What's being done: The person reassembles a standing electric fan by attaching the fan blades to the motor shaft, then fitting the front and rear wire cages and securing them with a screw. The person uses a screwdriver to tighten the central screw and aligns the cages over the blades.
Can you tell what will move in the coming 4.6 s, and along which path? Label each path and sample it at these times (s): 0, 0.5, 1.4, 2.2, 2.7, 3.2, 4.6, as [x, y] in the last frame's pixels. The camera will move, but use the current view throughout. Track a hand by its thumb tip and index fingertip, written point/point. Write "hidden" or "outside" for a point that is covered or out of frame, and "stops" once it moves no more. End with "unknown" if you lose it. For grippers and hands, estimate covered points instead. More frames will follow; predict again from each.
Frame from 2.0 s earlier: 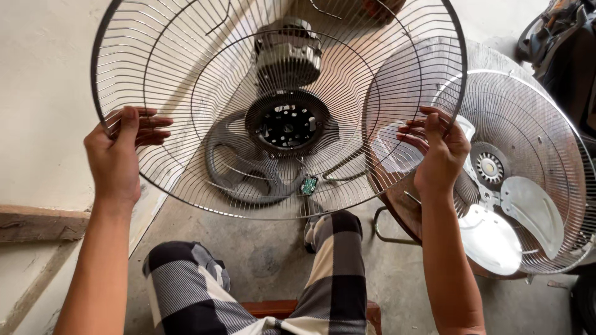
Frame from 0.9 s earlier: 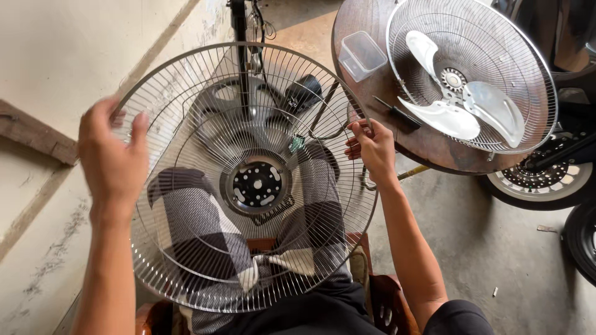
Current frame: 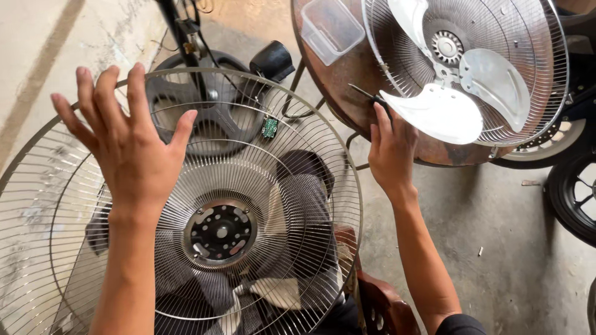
round wire fan cage with black hub: [216, 229] [227, 219] [224, 217] [224, 218] [231, 219] stops
black-handled screwdriver: [377, 100] [373, 118] [284, 206] [281, 205] [288, 199] [290, 197] [281, 199]
left hand: [195, 119]/[140, 79] [218, 130]/[172, 90] [247, 200]/[229, 149] [249, 213]/[229, 149] [261, 208]/[236, 150] stops
right hand: [373, 125]/[378, 104] [374, 129]/[379, 117] [290, 214]/[285, 198] [287, 213]/[291, 198] [291, 209]/[294, 192] [296, 207]/[298, 189] [287, 210]/[288, 192]

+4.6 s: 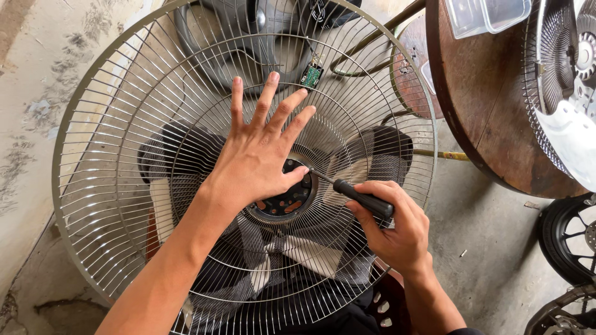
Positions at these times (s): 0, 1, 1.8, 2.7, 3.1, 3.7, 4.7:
round wire fan cage with black hub: [277, 185] [276, 183] [265, 176] [264, 182] [266, 181] [267, 180] [272, 180]
black-handled screwdriver: [350, 190] [342, 190] [332, 181] [328, 188] [330, 186] [330, 190] [339, 180]
left hand: [308, 175]/[309, 107] [304, 187]/[313, 106] [305, 168]/[307, 173] [291, 190]/[317, 130] [292, 190]/[319, 132] [293, 187]/[319, 134] [293, 133]/[314, 131]
right hand: [349, 202]/[361, 185] [337, 208]/[346, 186] [330, 192]/[334, 171] [342, 185]/[353, 212] [335, 191]/[358, 206] [379, 176]/[354, 202] [372, 158]/[344, 181]

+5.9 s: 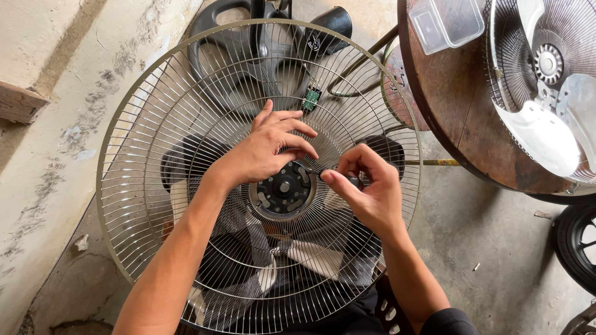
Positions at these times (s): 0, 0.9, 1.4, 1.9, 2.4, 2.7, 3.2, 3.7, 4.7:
left hand: [305, 160]/[311, 163] [299, 177]/[311, 155] [305, 170]/[315, 172] [303, 169]/[313, 162] [304, 170]/[316, 160] [299, 181]/[316, 156] [299, 182]/[313, 156] [301, 182]/[314, 156] [301, 168]/[314, 157]
right hand: [325, 175]/[342, 173] [336, 196]/[350, 174] [338, 199]/[350, 181] [351, 194]/[345, 181] [358, 193]/[345, 183] [343, 191]/[351, 157] [341, 185]/[351, 168] [343, 186]/[346, 174] [371, 196]/[342, 176]

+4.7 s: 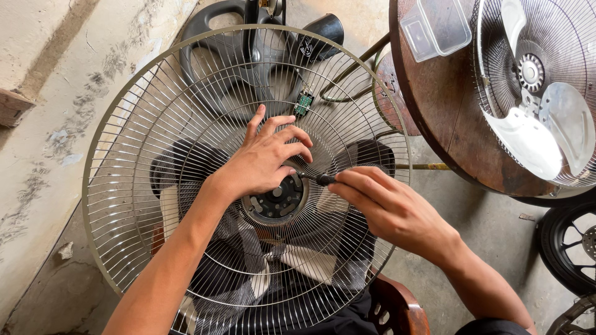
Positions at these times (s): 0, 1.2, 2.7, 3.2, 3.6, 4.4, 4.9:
left hand: [295, 174]/[307, 163] [295, 177]/[304, 162] [285, 177]/[304, 152] [286, 168]/[303, 153] [286, 172]/[304, 157] [264, 205]/[271, 185] [276, 218]/[266, 202]
right hand: [363, 200]/[334, 181] [339, 199]/[326, 178] [338, 191]/[334, 173] [346, 196]/[330, 175] [343, 199]/[321, 180] [330, 199]/[331, 179] [339, 200]/[324, 180]

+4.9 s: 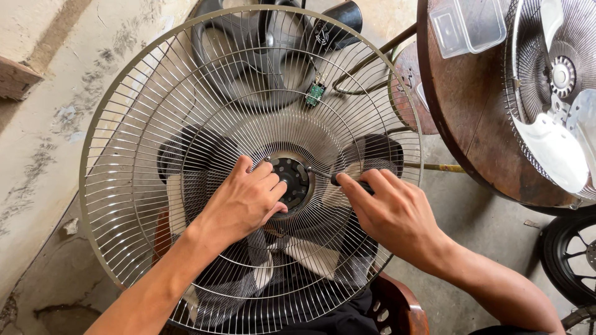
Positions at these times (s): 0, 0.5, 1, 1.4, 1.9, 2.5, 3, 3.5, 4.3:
right hand: [354, 197]/[341, 175] [355, 197]/[335, 184] [340, 191]/[354, 176] [341, 192]/[346, 172] [356, 197]/[336, 177] [342, 193]/[353, 177] [347, 197]/[346, 175] [356, 206]/[339, 183] [346, 197]/[347, 175]

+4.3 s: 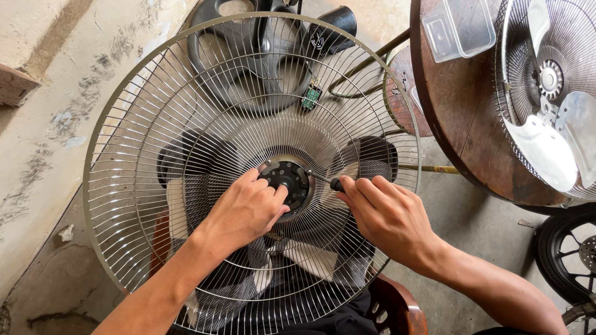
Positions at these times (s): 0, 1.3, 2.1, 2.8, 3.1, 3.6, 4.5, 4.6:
right hand: [344, 199]/[344, 177] [339, 188]/[340, 174] [349, 197]/[330, 179] [340, 194]/[334, 171] [338, 176]/[340, 191] [334, 187]/[334, 172] [347, 193]/[325, 174] [347, 192]/[327, 171]

